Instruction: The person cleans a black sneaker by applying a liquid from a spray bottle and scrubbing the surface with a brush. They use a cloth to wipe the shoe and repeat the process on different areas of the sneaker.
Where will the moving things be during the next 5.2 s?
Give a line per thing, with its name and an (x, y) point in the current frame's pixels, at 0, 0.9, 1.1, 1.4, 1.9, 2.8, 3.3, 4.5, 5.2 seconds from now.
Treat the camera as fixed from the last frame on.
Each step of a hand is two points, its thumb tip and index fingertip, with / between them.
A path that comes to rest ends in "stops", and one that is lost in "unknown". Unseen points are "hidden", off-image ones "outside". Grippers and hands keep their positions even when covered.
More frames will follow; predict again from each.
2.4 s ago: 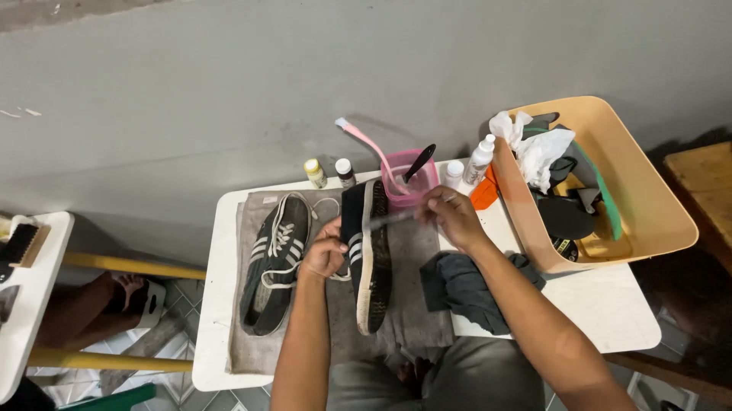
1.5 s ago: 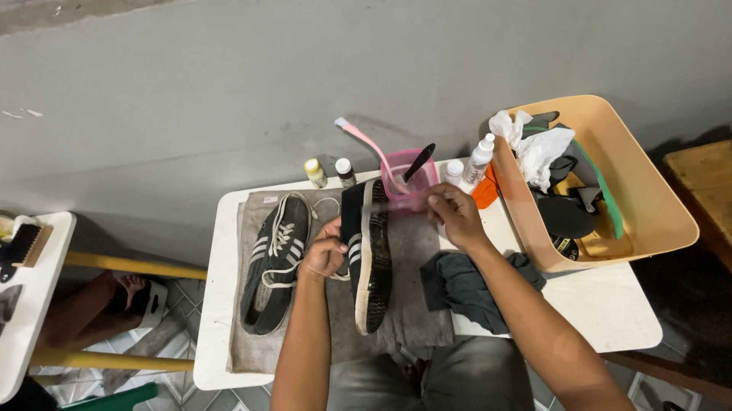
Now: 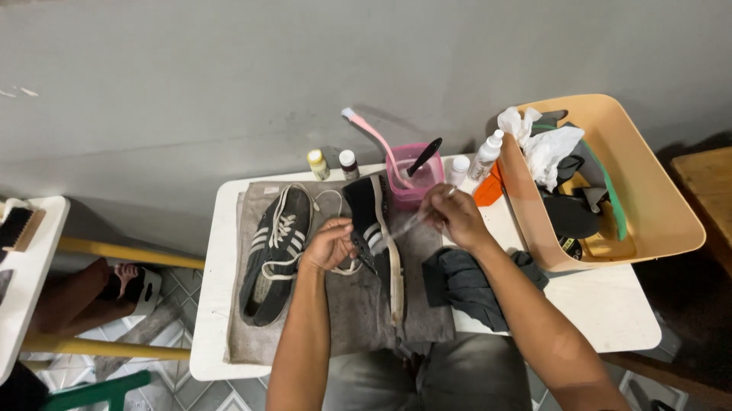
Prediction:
clear-handled toothbrush: (416, 219) (397, 219) (391, 225) (394, 239) (453, 176) (439, 181) (390, 220) (373, 224) (391, 241)
left hand: (349, 229)/(358, 226) (351, 228)/(354, 227) (351, 228)/(353, 229) (354, 227)/(354, 230) (350, 227)/(354, 228) (335, 221)/(351, 231) (317, 217)/(365, 223) (310, 215)/(368, 223) (357, 244)/(369, 226)
right hand: (433, 196)/(421, 202) (425, 200)/(413, 209) (418, 206)/(407, 217) (416, 211)/(406, 223) (481, 168)/(470, 173) (480, 165)/(464, 172) (403, 188)/(399, 203) (376, 192)/(377, 207) (390, 220)/(386, 231)

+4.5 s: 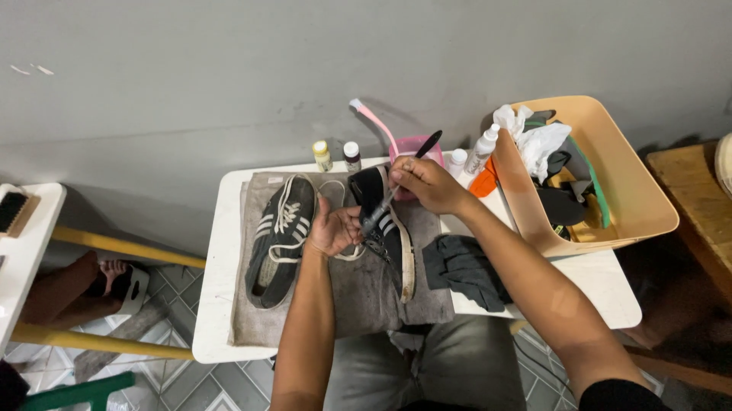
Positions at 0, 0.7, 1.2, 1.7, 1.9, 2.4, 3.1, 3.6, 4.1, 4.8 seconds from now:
unlaced black sneaker with white stripes: (383, 231) (385, 231) (385, 230) (383, 232) (383, 230) (381, 230) (382, 228) (383, 229) (374, 229) (369, 234)
clear-handled toothbrush: (385, 203) (404, 217) (421, 246) (434, 163) (444, 158) (432, 223) (423, 237) (418, 200) (410, 198) (410, 204)
left hand: (318, 200)/(372, 210) (362, 231)/(373, 214) (362, 230)/(373, 214) (360, 230)/(369, 214) (359, 229)/(367, 212) (357, 230)/(366, 214) (358, 230)/(367, 213) (358, 228)/(367, 212) (353, 223)/(359, 207) (350, 220)/(356, 207)
right hand: (389, 172)/(389, 187) (404, 196)/(398, 208) (409, 218)/(410, 233) (426, 156)/(428, 158) (447, 149)/(445, 155) (465, 196)/(455, 208) (441, 206)/(434, 224) (444, 177)/(435, 189) (433, 171)/(422, 180) (437, 179)/(427, 189)

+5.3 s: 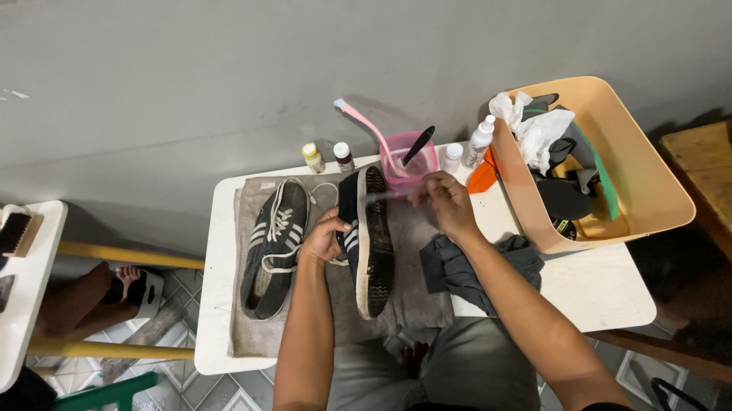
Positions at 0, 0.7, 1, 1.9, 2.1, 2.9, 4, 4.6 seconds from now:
clear-handled toothbrush: (403, 194) (395, 207) (402, 236) (404, 262) (404, 264) (407, 236) (400, 223) (394, 211)
right hand: (429, 178)/(416, 186) (426, 186)/(415, 195) (426, 209)/(416, 219) (433, 250)/(420, 260) (435, 252)/(421, 263) (443, 223)/(432, 231) (421, 201)/(411, 211) (420, 189)/(410, 198)

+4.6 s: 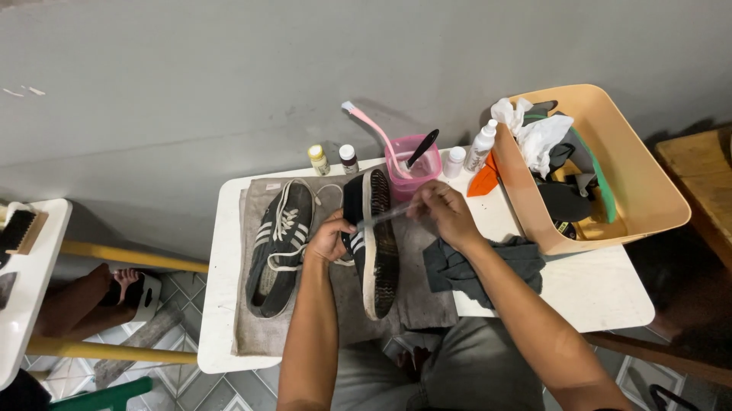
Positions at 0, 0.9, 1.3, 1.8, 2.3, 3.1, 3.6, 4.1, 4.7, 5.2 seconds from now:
unlaced black sneaker with white stripes: (371, 242) (371, 242) (371, 242) (372, 242) (372, 242) (372, 241) (377, 241) (375, 239) (388, 249) (391, 247)
clear-handled toothbrush: (398, 210) (400, 211) (400, 211) (397, 218) (406, 204) (453, 177) (457, 179) (448, 244) (439, 257) (441, 279)
left hand: (349, 234)/(359, 216) (350, 234)/(361, 215) (349, 235)/(359, 217) (350, 234)/(361, 215) (349, 236)/(360, 217) (353, 236)/(365, 211) (367, 250)/(369, 217) (377, 240)/(373, 226) (398, 243)/(400, 234) (384, 240)/(393, 234)
right hand: (424, 188)/(414, 197) (429, 191)/(417, 200) (428, 191)/(416, 200) (424, 195)/(413, 207) (433, 185)/(423, 194) (481, 175)/(466, 178) (469, 174)/(459, 174) (498, 219)/(481, 227) (471, 230)/(459, 244) (456, 248)/(454, 268)

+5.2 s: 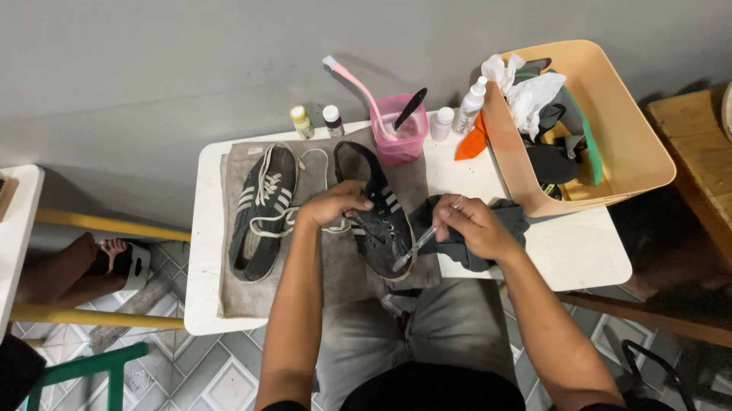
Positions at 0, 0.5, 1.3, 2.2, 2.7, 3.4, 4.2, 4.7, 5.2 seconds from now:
unlaced black sneaker with white stripes: (376, 211) (376, 212) (373, 213) (375, 211) (375, 211) (370, 213) (357, 212) (350, 213) (344, 214)
clear-handled toothbrush: (423, 240) (416, 219) (399, 192) (395, 177) (397, 175) (413, 175) (467, 181) (403, 121) (440, 137)
left hand: (369, 204)/(378, 198) (360, 198)/(375, 196) (343, 179)/(359, 194) (303, 161)/(371, 198) (306, 160)/(372, 200) (305, 169)/(370, 203) (348, 214)/(352, 205) (337, 221)/(342, 209) (330, 225)/(339, 208)
right hand: (440, 209)/(437, 228) (441, 191)/(429, 212) (424, 163)/(414, 180) (427, 154)/(414, 169) (430, 155)/(416, 169) (448, 148)/(438, 158) (504, 156)/(483, 162) (404, 114)/(409, 117) (469, 132)/(457, 132)

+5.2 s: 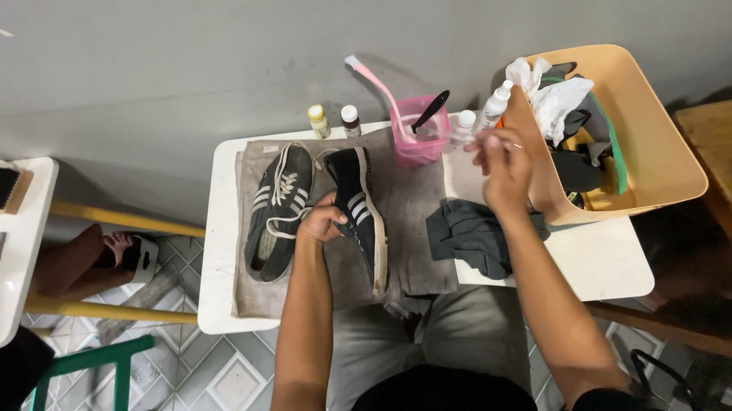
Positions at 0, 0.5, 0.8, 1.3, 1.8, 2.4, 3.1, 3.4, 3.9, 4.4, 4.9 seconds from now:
clear-handled toothbrush: (463, 142) (417, 245) (418, 247) (417, 264) (421, 277) (423, 281) (427, 290) (433, 286) (424, 284) (417, 295) (418, 291)
right hand: (494, 138)/(481, 137) (461, 231)/(450, 238) (458, 234)/(446, 242) (460, 251)/(445, 261) (460, 268)/(444, 280) (453, 283)/(437, 291) (453, 284)/(439, 296) (465, 285)/(446, 292) (460, 288)/(443, 296) (443, 295)/(430, 301) (448, 287)/(433, 295)

